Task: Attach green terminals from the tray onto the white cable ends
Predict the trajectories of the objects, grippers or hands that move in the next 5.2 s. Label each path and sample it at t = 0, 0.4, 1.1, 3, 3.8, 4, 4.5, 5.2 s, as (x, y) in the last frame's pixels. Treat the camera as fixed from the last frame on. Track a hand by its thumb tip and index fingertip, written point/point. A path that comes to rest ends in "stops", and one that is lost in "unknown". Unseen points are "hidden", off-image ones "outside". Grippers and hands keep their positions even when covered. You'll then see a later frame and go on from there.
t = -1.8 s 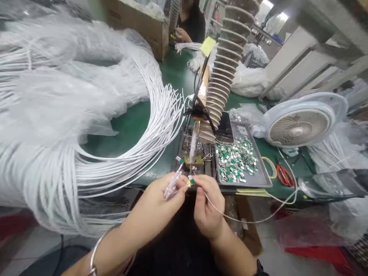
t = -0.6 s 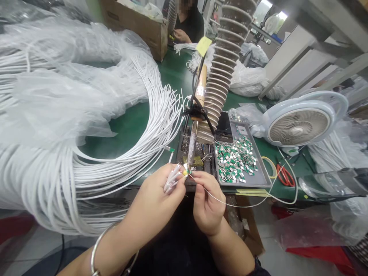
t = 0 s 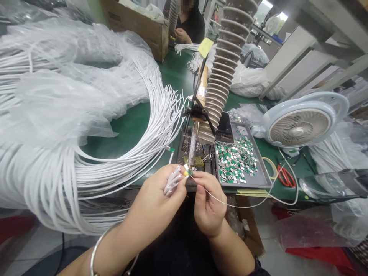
bunch of white cables: (172, 182) (172, 182) (171, 184) hidden (152, 213) (147, 205) (167, 198) (169, 199)
thin solder wire: (237, 206) (237, 205) (237, 206) (247, 247) (230, 224) (227, 214) (227, 218) (236, 224)
right hand: (199, 190)/(194, 183) (198, 188)/(194, 181) (198, 190)/(193, 182) (205, 221)/(198, 212) (177, 225)/(167, 216) (183, 212)/(177, 206) (166, 229)/(162, 222) (166, 229)/(163, 219)

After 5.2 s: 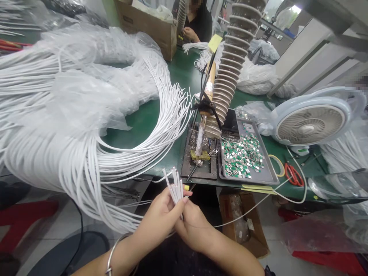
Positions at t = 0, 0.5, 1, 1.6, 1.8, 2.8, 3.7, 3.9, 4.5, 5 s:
bunch of white cables: (176, 190) (175, 190) (166, 181) (169, 182) (169, 183) (163, 175) (175, 175) (175, 174) (176, 171) (177, 168)
thin solder wire: (240, 217) (240, 216) (254, 228) (269, 189) (268, 189) (268, 189) (246, 208) (245, 208) (246, 219) (242, 198)
green terminal with metal plug: hidden hidden hidden hidden hidden (227, 165) (198, 175) (196, 176) (197, 173) (197, 169)
left hand: (188, 197)/(186, 190) (185, 195)/(187, 193) (176, 183)/(175, 184) (183, 184)/(179, 182) (182, 185)/(179, 182) (178, 176)/(178, 176) (192, 177)/(189, 175) (192, 177)/(190, 175) (192, 173)/(189, 171) (195, 170)/(191, 168)
right hand: (173, 216)/(171, 208) (173, 215)/(172, 208) (211, 204)/(204, 197) (228, 169)/(227, 166) (228, 167)/(225, 164) (230, 167)/(226, 165) (203, 182)/(201, 177) (201, 183)/(199, 178) (210, 187)/(210, 171) (205, 184)/(202, 176)

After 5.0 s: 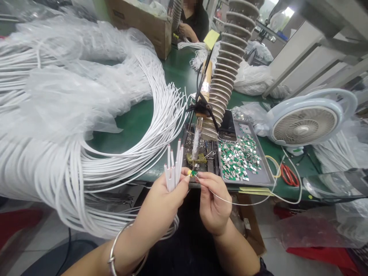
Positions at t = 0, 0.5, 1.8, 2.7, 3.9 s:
bunch of white cables: (173, 173) (174, 171) (174, 172) (174, 177) (172, 183)
thin solder wire: (241, 204) (240, 203) (241, 204) (243, 196) (242, 205)
green terminal with metal plug: (194, 173) (195, 171) (195, 172) (194, 184) (195, 185)
left hand: (191, 175)/(188, 173) (192, 173)/(188, 171) (192, 173)/(188, 171) (190, 181)/(188, 180) (192, 186)/(189, 189)

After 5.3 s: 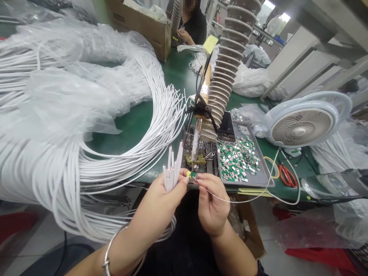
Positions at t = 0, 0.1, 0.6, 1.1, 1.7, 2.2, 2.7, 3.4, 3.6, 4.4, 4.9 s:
bunch of white cables: (171, 175) (172, 174) (173, 172) (173, 171) (173, 174) (171, 178) (172, 181) (169, 177) (171, 175) (174, 168) (174, 168)
thin solder wire: (239, 202) (239, 202) (239, 202) (238, 205) (240, 204) (238, 220) (236, 224) (238, 209) (239, 200) stops
green terminal with metal plug: (193, 176) (194, 175) (194, 172) (195, 171) (194, 174) (192, 185) (188, 184) (188, 178) (190, 176) (193, 170) (195, 169)
left hand: (190, 175)/(186, 174) (190, 176)/(187, 174) (190, 174)/(186, 171) (190, 174)/(186, 171) (190, 176)/(186, 173) (190, 183)/(187, 187) (189, 186)/(185, 191) (188, 182)/(184, 187) (189, 181)/(185, 184) (192, 171)/(189, 173) (192, 171)/(188, 173)
right hand: (202, 189)/(198, 182) (202, 189)/(198, 181) (201, 186)/(198, 180) (200, 186)/(198, 178) (201, 189)/(198, 181) (197, 189)/(195, 186) (194, 194)/(191, 187) (202, 192)/(198, 184) (200, 191)/(196, 186) (200, 186)/(196, 180) (199, 184)/(196, 179)

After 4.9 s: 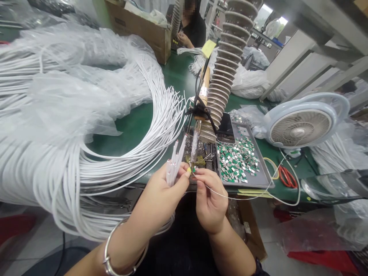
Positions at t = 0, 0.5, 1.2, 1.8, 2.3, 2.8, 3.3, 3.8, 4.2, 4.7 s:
bunch of white cables: (174, 168) (172, 173) (163, 192) (161, 196) (166, 189) (167, 186) (165, 186) (171, 186) (173, 187) (175, 190)
thin solder wire: (239, 199) (237, 199) (240, 206) (275, 206) (267, 190) (262, 209) (245, 206) (240, 200) (239, 194) (237, 198)
green terminal with metal plug: (194, 169) (190, 173) (194, 199) (187, 197) (193, 190) (194, 190) (189, 190) hidden hidden hidden
green terminal with metal plug: hidden hidden hidden hidden hidden (220, 173) (197, 188) (191, 187) stops
left hand: (191, 171)/(188, 173) (190, 175)/(186, 178) (177, 191)/(182, 195) (173, 199)/(172, 203) (171, 200)/(180, 198) (180, 192)/(184, 188) (183, 186)/(177, 187) (186, 187)/(185, 186) (189, 189)/(186, 193) (190, 189)/(187, 194)
right hand: (199, 184)/(195, 179) (199, 189)/(193, 183) (201, 200)/(195, 195) (234, 173)/(229, 168) (223, 164)/(221, 165) (222, 178)/(220, 176) (201, 190)/(199, 187) (195, 190)/(191, 186) (194, 190)/(191, 191) (194, 190)/(192, 193)

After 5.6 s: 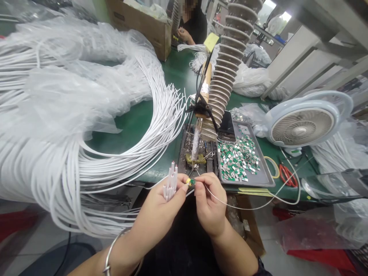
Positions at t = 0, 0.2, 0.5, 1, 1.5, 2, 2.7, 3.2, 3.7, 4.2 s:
bunch of white cables: (170, 185) (168, 180) (171, 173) (172, 171) (173, 169) (172, 169) (172, 170) (174, 168) (173, 171) (172, 177)
thin solder wire: (239, 209) (241, 217) (241, 214) (240, 208) stops
green terminal with metal plug: (193, 182) (193, 179) (193, 175) (195, 173) (196, 171) (195, 170) (194, 171) (195, 170) (194, 175) (193, 184)
left hand: (187, 185)/(182, 190) (185, 181)/(178, 188) (189, 176)/(180, 182) (191, 174)/(181, 181) (191, 173)/(183, 177) (192, 171)/(184, 177) (191, 172)/(186, 176) (191, 172)/(187, 175) (192, 176)/(184, 182) (191, 182)/(186, 187)
right hand: (199, 187)/(196, 181) (205, 190)/(202, 173) (204, 192)/(200, 181) (203, 189)/(198, 181) (202, 188)/(197, 180) (204, 186)/(199, 178) (200, 187)/(196, 178) (202, 187)/(197, 178) (204, 189)/(199, 181) (199, 186)/(196, 184)

